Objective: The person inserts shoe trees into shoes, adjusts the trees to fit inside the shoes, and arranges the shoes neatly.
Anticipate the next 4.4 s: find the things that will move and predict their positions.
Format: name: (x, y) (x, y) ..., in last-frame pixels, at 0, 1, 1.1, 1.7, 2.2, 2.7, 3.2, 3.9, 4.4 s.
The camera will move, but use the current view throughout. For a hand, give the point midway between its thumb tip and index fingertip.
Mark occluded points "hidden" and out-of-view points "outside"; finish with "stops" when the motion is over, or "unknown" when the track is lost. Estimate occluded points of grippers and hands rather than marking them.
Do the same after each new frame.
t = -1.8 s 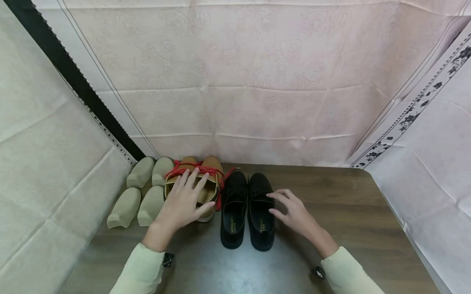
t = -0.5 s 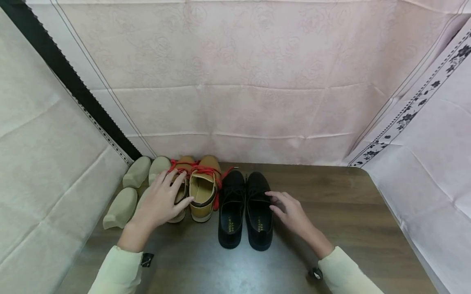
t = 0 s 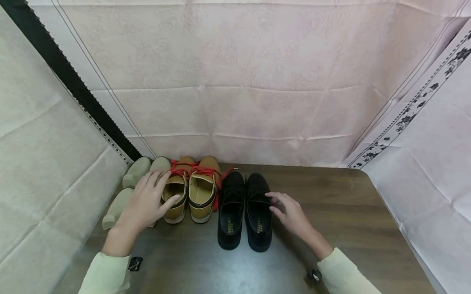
left hand: (173, 184) (148, 192) (146, 194) (144, 202) (143, 206) (143, 210) (143, 211) (138, 209) (135, 208)

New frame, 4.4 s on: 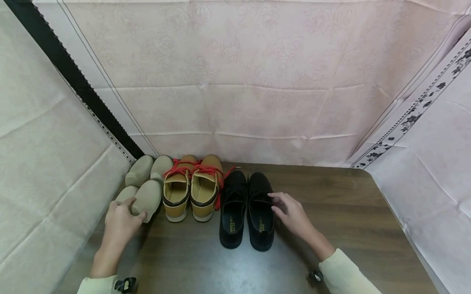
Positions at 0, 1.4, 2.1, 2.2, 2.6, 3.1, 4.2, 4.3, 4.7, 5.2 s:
beige shoe tree: (147, 199) (152, 183) (172, 178) (175, 178) (188, 179) (202, 186) (231, 199) (233, 200) (240, 207) (247, 213)
left hand: (138, 206) (137, 189) (156, 182) (159, 182) (173, 182) (187, 185) (217, 194) (219, 196) (227, 201) (238, 206)

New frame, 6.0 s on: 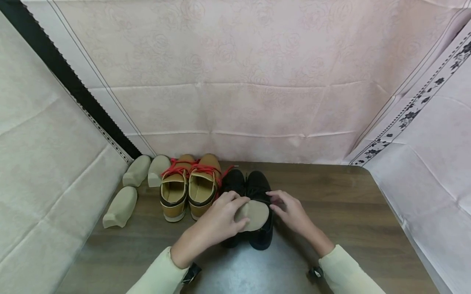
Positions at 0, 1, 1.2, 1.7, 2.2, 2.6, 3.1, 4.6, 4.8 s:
beige shoe tree: (252, 215) (257, 216) (257, 216) (259, 218) (261, 216) (262, 215) stops
left hand: (248, 210) (258, 212) (260, 212) (262, 214) (263, 209) (264, 208) (263, 208) (260, 207) (260, 205)

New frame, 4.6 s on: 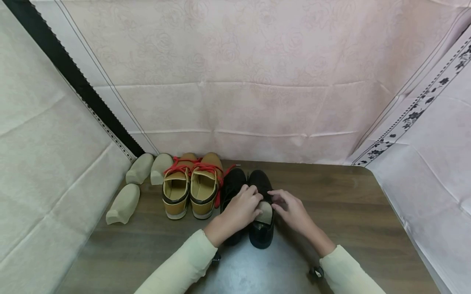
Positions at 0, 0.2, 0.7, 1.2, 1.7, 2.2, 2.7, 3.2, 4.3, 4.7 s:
left hand: (261, 206) (261, 204) (261, 202) (261, 202) (260, 201) (260, 201) (258, 199) (251, 197) (229, 199) (230, 203)
right hand: (268, 200) (268, 200) (268, 199) (269, 199) (268, 199) (269, 199) (270, 205) (264, 221) (259, 235) (260, 236)

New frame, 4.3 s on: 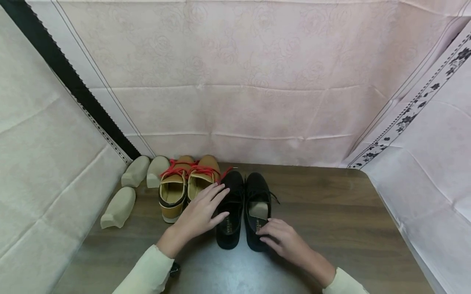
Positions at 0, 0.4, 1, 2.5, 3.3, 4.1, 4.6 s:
beige shoe tree: (258, 210) (258, 210) (260, 210) (277, 205) (289, 204) (301, 202) (311, 201)
black leather shoe: (257, 212) (257, 212) (259, 212) (275, 208) (287, 205) (299, 204) (308, 203)
left hand: (227, 201) (227, 206) (230, 206) (242, 202) (251, 204) (255, 205) (259, 203)
right hand: (257, 238) (258, 239) (262, 238) (278, 229) (291, 226) (304, 225) (313, 223)

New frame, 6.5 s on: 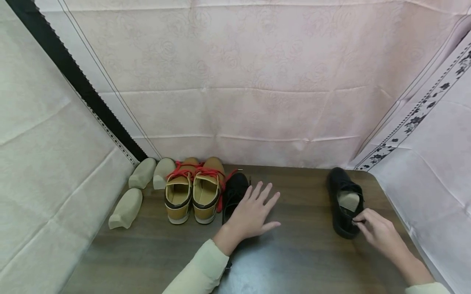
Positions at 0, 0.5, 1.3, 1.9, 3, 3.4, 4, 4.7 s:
beige shoe tree: (348, 201) (356, 200) (364, 198) stops
black leather shoe: (345, 203) (352, 203) (360, 201) stops
left hand: (278, 208) (284, 210) (292, 213) (292, 212) (281, 207) (270, 205) (253, 206) (231, 202)
right hand: (351, 220) (361, 221) (375, 219) (378, 219) (360, 211) (345, 211) (316, 219) (287, 221)

